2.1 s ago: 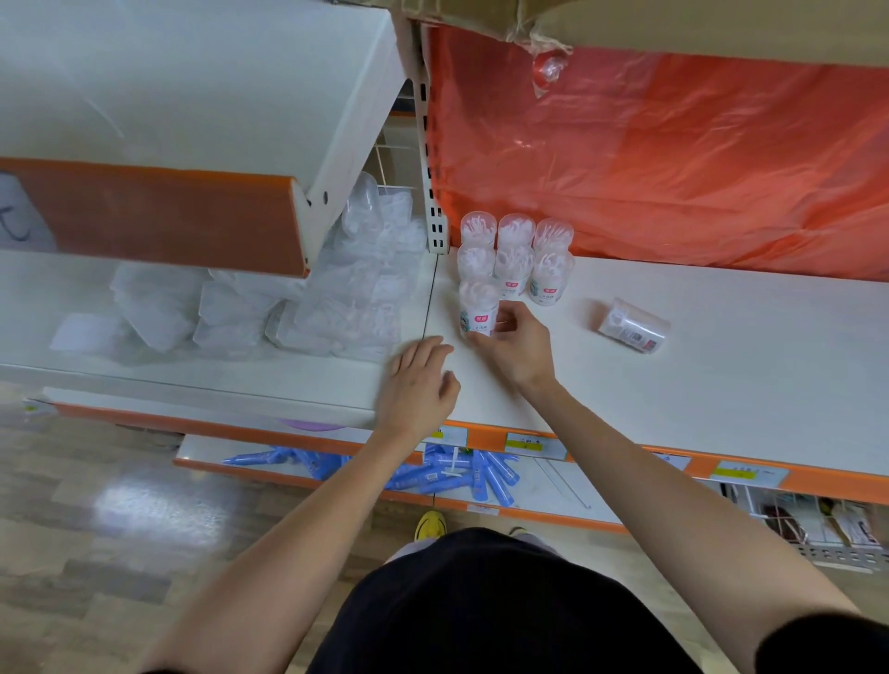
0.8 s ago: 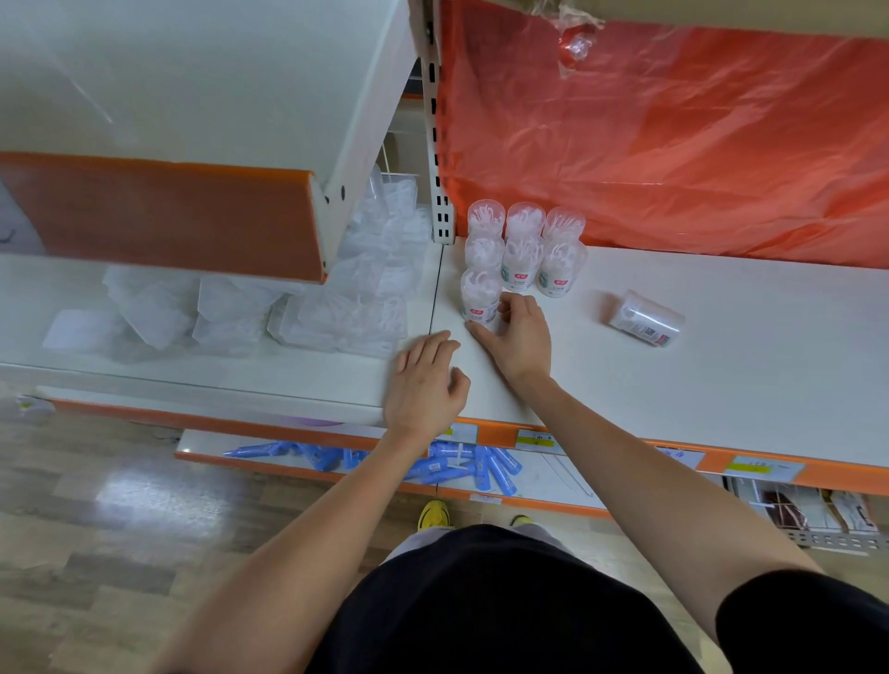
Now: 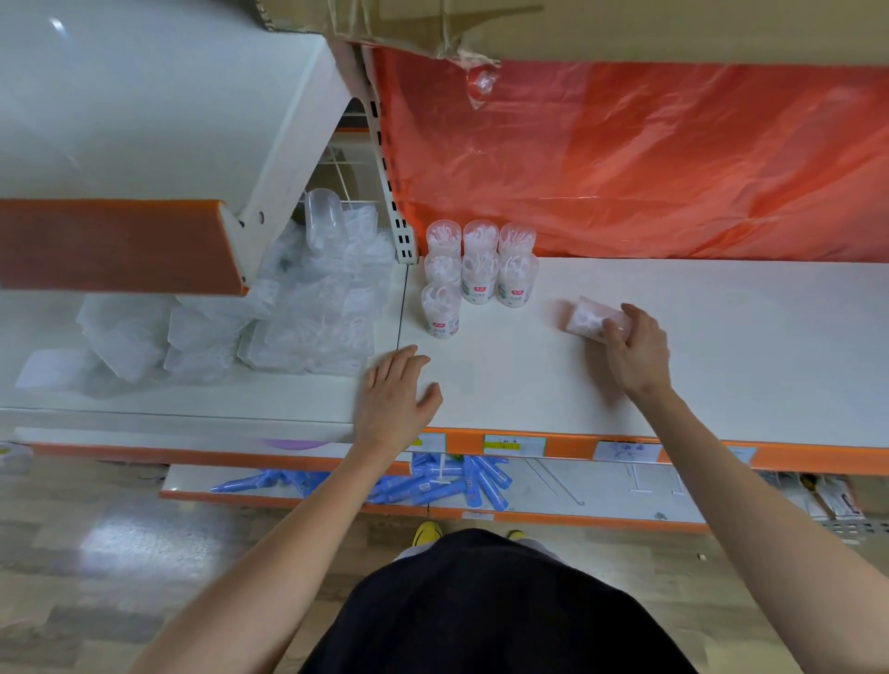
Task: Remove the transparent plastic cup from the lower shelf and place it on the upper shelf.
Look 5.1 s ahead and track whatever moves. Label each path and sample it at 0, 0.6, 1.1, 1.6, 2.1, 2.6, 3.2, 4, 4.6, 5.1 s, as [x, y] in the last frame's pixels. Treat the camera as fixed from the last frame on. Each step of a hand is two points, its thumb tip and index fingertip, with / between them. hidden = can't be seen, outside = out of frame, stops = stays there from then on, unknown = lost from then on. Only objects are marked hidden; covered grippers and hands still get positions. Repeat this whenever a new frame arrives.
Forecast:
clear round plastic container with red label: [597, 321] [526, 332] [506, 336] [500, 341] [492, 346] [493, 343] [499, 343] [488, 313] stops
left hand: [432, 385]/[423, 363] [456, 370]/[459, 369] [493, 347]/[496, 339] [482, 358]/[485, 355] [493, 362]/[487, 348] [487, 354]/[489, 351] [476, 354]/[487, 356] [435, 387]/[432, 367] stops
right hand: [610, 322]/[620, 309] [527, 339]/[543, 345] [508, 347]/[520, 350] [518, 362]/[517, 341] [508, 368]/[511, 348] [491, 372]/[504, 350] [489, 375]/[502, 350] [481, 339]/[506, 315] stops

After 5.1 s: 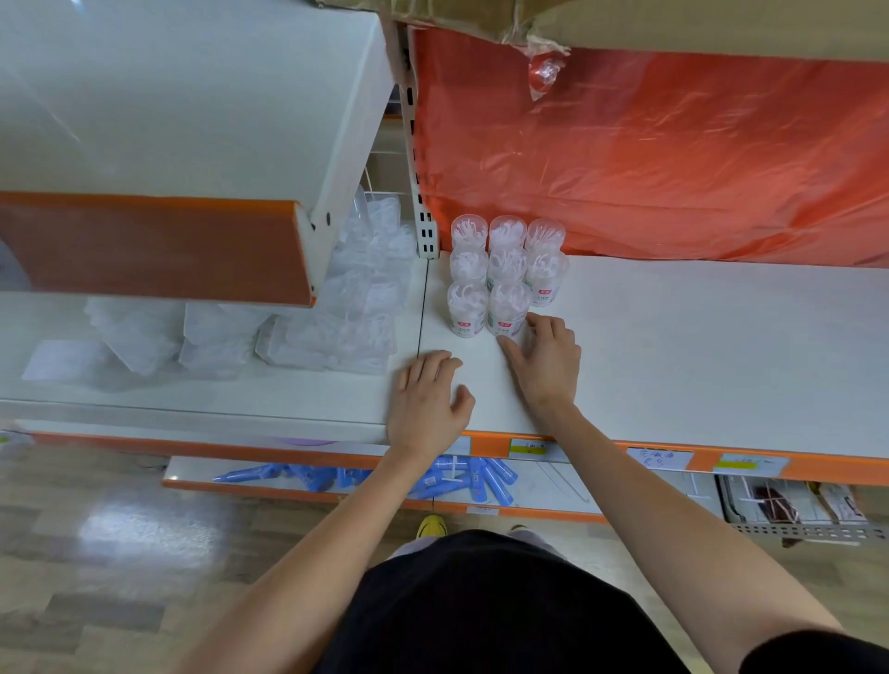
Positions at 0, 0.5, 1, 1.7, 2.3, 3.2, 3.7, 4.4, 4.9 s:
clear round plastic container with red label: hidden hidden hidden [201, 234] [201, 234] [189, 230] [176, 256] [319, 316] [480, 368]
clear round plastic container with red label: [348, 210] [348, 210] [348, 210] [348, 210] [348, 210] [341, 201] [321, 235] [425, 324] [569, 345]
left hand: [458, 389]/[455, 368] [457, 394]/[456, 370] [451, 413]/[446, 373] [219, 471]/[215, 428] [149, 289]/[144, 259] [199, 248]/[176, 208] [180, 273]/[170, 227] [321, 344]/[313, 289] [481, 394]/[473, 347]
right hand: [505, 334]/[527, 319] [504, 344]/[532, 324] [504, 389]/[521, 362] [352, 432]/[356, 401] [243, 291]/[258, 279] [317, 198]/[360, 194] [295, 249]/[336, 220] [409, 344]/[435, 303] [559, 366]/[580, 326]

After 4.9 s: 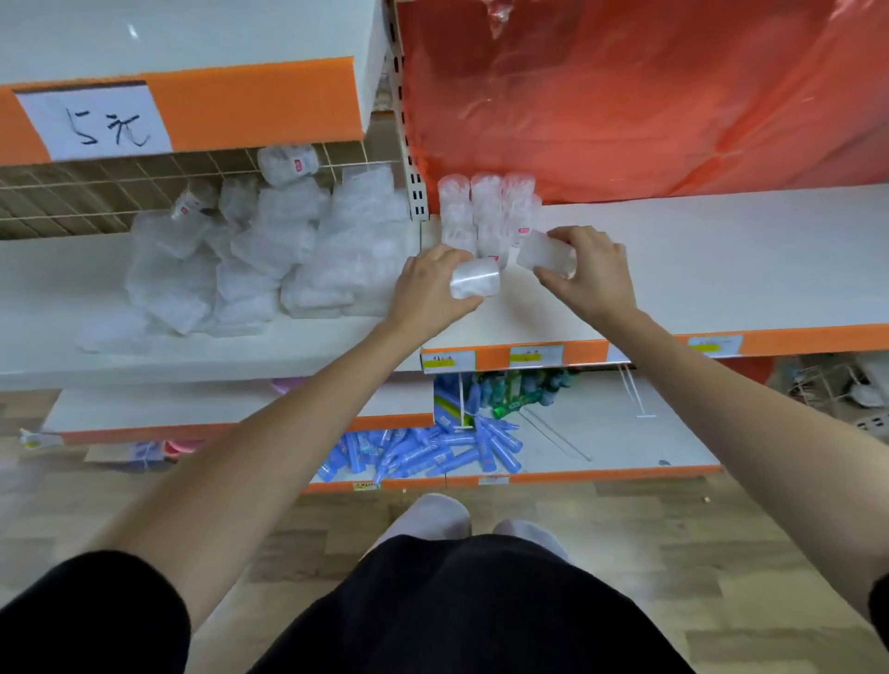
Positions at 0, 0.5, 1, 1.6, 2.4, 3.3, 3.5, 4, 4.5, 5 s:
clear round plastic container with red label: [475, 278] [527, 282] [536, 281] [540, 290] [555, 256] [547, 263] [550, 265] [547, 268] [549, 265] [556, 268]
clear round plastic container with red label: [546, 253] [603, 248] [609, 243] [617, 241] stops
left hand: [478, 298]/[468, 263] [527, 300]/[519, 266] [541, 299]/[532, 271] [545, 306]/[539, 271] [531, 286]/[533, 289] [535, 274]/[535, 282] [544, 273]/[544, 280] [540, 274]/[530, 279] [542, 277]/[544, 274] [528, 278]/[527, 280]
right hand: [540, 269]/[554, 236] [597, 256]/[614, 235] [600, 253]/[627, 228] [562, 271]/[554, 270] [571, 267]/[563, 272] [560, 282]/[558, 277] [556, 287]/[558, 279] [560, 291]/[560, 279] [559, 290]/[557, 271] [550, 294]/[552, 282]

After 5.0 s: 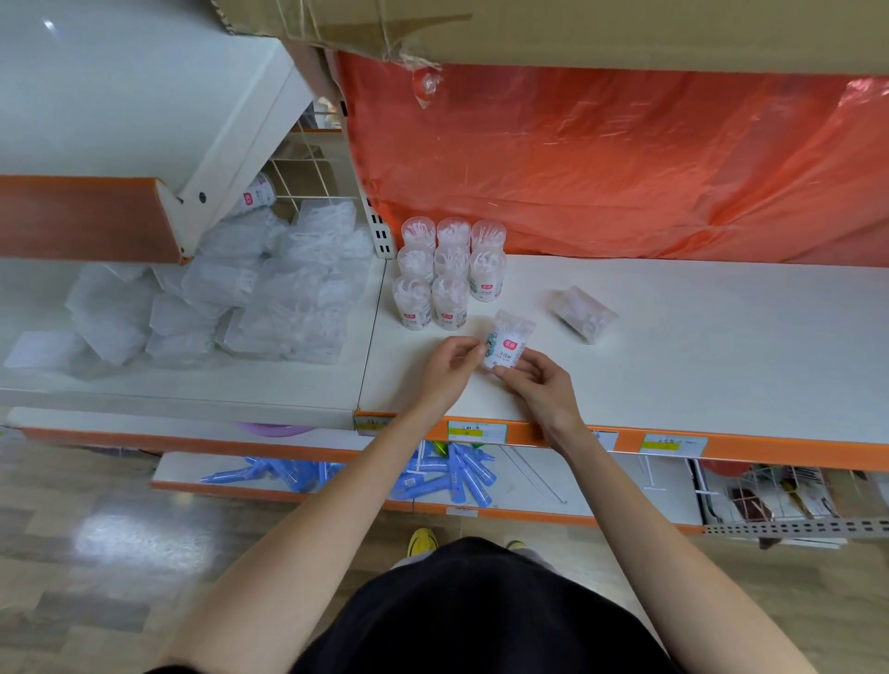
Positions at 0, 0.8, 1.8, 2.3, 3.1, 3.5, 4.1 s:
clear round plastic container with red label: [507, 342] [497, 307] [489, 304] stops
clear round plastic container with red label: [585, 314] [585, 314] [585, 314] [583, 309] [547, 353] [461, 375] [429, 357]
left hand: [478, 347]/[479, 346] [440, 381]/[444, 363] [445, 384]/[443, 363] [445, 384]/[443, 364] [440, 381]/[444, 366] [426, 355]/[429, 357] [409, 366]/[407, 364]
right hand: [498, 370]/[506, 352] [489, 333]/[507, 307] [486, 330]/[507, 316] [546, 325]/[555, 305] [540, 369]/[558, 348] [464, 393]/[462, 356] [456, 360]/[478, 339]

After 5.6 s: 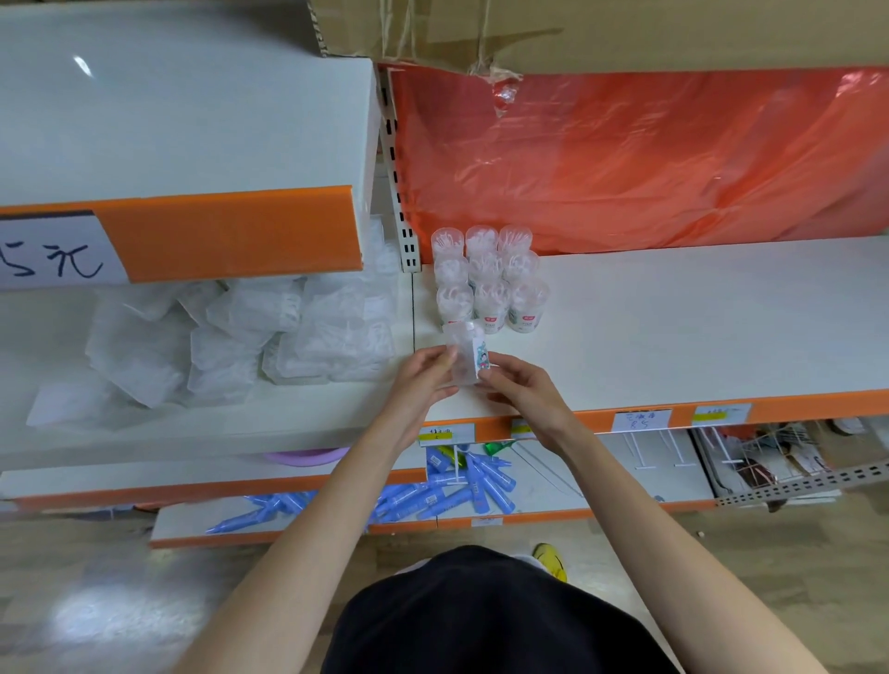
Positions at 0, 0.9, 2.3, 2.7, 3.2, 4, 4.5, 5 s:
left hand: [455, 350]/[457, 349] [457, 360]/[458, 343] [416, 404]/[421, 379] [419, 404]/[421, 376] [376, 436]/[367, 394] [126, 407]/[127, 377] [96, 316]/[96, 283] [155, 264]/[149, 248]
right hand: [480, 373]/[476, 357] [474, 380]/[472, 361] [457, 369]/[475, 350] [464, 386]/[486, 350] [450, 409]/[445, 386] [222, 369]/[220, 345] [253, 270]/[245, 238] [269, 245]/[249, 200]

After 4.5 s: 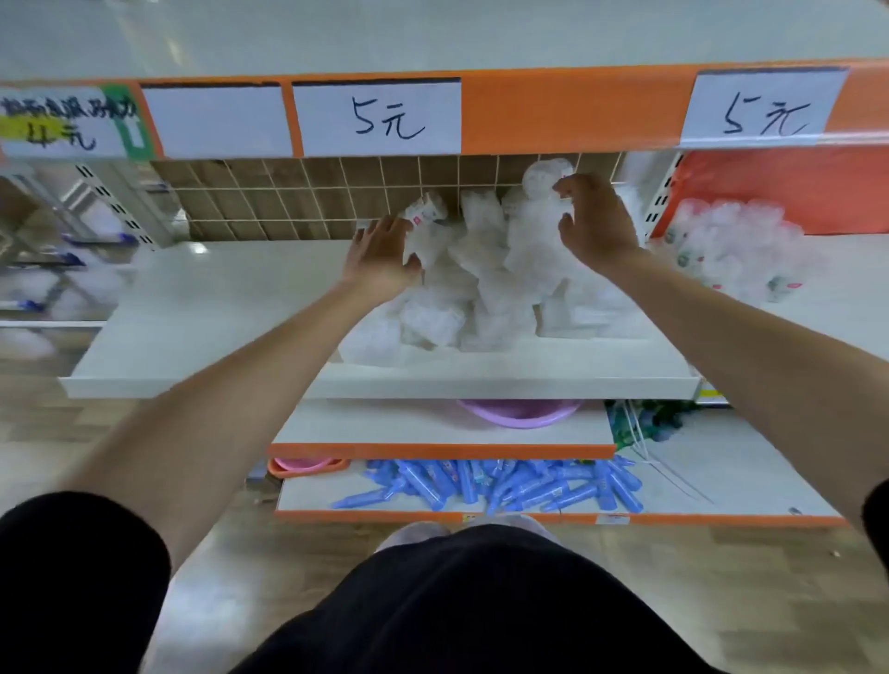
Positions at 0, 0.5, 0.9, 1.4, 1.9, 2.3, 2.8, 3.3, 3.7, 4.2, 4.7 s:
clear round plastic container with red label: [424, 211] [427, 208] [431, 208] [443, 204] [456, 227] [467, 259] [524, 282] [652, 297] [732, 295] [804, 300] [849, 334]
clear round plastic container with red label: [547, 178] [547, 180] [547, 181] [546, 177] [526, 211] [535, 246] [581, 259] [721, 274] [784, 278] [859, 304] [881, 308]
left hand: [412, 254]/[407, 225] [422, 219]/[411, 205] [437, 211]/[418, 208] [455, 223]/[431, 184] [484, 250]/[450, 200] [482, 279]/[455, 249] [546, 307]/[522, 261] [678, 320]/[649, 276] [760, 316]/[727, 273] [831, 321]/[805, 274] [882, 351]/[847, 310]
right hand: [571, 216]/[561, 187] [552, 201]/[539, 158] [556, 196]/[534, 158] [558, 194]/[542, 157] [514, 239]/[518, 185] [523, 278]/[547, 231] [578, 296]/[598, 233] [708, 306]/[717, 255] [777, 309]/[787, 259] [842, 327]/[858, 288] [866, 318]/[880, 291]

